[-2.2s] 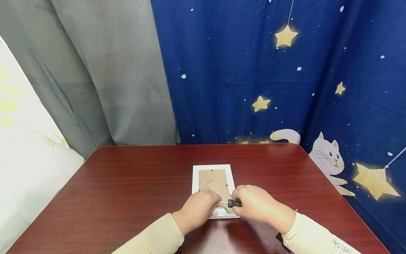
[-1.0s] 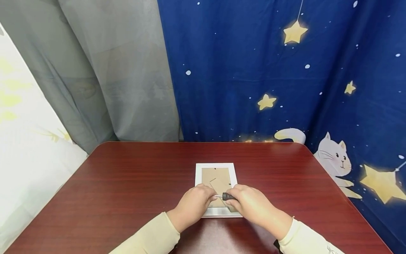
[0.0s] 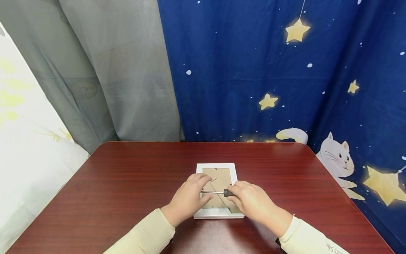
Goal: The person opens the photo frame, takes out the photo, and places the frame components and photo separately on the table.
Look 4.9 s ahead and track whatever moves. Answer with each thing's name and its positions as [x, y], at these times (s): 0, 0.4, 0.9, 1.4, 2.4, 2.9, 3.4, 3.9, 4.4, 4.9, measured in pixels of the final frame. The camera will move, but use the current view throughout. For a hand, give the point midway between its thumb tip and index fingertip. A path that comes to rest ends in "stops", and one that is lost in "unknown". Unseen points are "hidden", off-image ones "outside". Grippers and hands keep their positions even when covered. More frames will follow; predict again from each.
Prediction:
black-handled screwdriver: [224, 193] [227, 192] [233, 191] [236, 190] [234, 189] [232, 188] [230, 187] [229, 186] [227, 182] [219, 178]
left hand: [209, 188] [203, 187] [198, 186] [193, 187] [193, 195] stops
right hand: [224, 196] [227, 195] [236, 196] [238, 195] [237, 192] [236, 191] [235, 193] [234, 191] [231, 186] [226, 180]

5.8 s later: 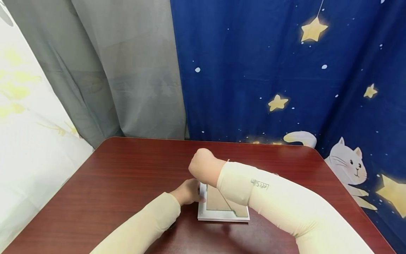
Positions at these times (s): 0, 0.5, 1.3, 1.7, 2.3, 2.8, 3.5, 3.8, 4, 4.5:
black-handled screwdriver: hidden hidden [212, 182] [227, 183] [234, 189] [239, 186] [241, 191] stops
left hand: [200, 195] [201, 190] [198, 199] [199, 199] [199, 199] [199, 198] [199, 201] [198, 202] [199, 203] [199, 207]

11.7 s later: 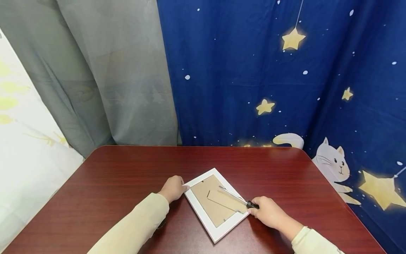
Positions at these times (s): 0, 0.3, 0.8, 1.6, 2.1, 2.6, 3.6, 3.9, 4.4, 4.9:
black-handled screwdriver: [246, 202] [247, 202] [248, 196] [249, 193] [252, 193] [246, 201] [245, 204] [245, 203] [245, 201] [243, 199]
left hand: [182, 189] [181, 191] [181, 195] [180, 202] [180, 195] [185, 191] [189, 191] [188, 192] [187, 195] [186, 198]
right hand: [246, 212] [247, 210] [248, 205] [249, 202] [251, 200] [246, 211] [247, 214] [247, 213] [247, 211] [245, 207]

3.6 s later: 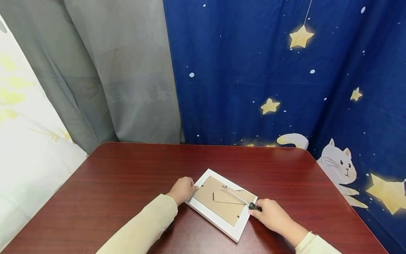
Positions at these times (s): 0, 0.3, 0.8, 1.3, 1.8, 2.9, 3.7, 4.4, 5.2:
black-handled screwdriver: [248, 204] [248, 203] [248, 202] [246, 199] [245, 196] [242, 190] [241, 189] [227, 198] [222, 194]
left hand: [191, 190] [191, 191] [190, 193] [188, 196] [187, 200] [184, 205] stops
right hand: [250, 214] [250, 213] [250, 211] [248, 207] [247, 204] [244, 199] [241, 196] [231, 205] [227, 200]

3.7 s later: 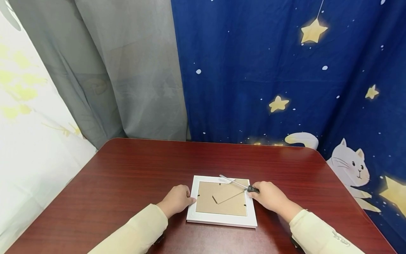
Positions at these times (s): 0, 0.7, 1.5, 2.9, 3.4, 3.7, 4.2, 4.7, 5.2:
black-handled screwdriver: [246, 188] [232, 197] [227, 193] [198, 186] [206, 186] [211, 187] [219, 187] [231, 194] [245, 195]
right hand: [247, 196] [236, 204] [232, 199] [199, 176] unknown

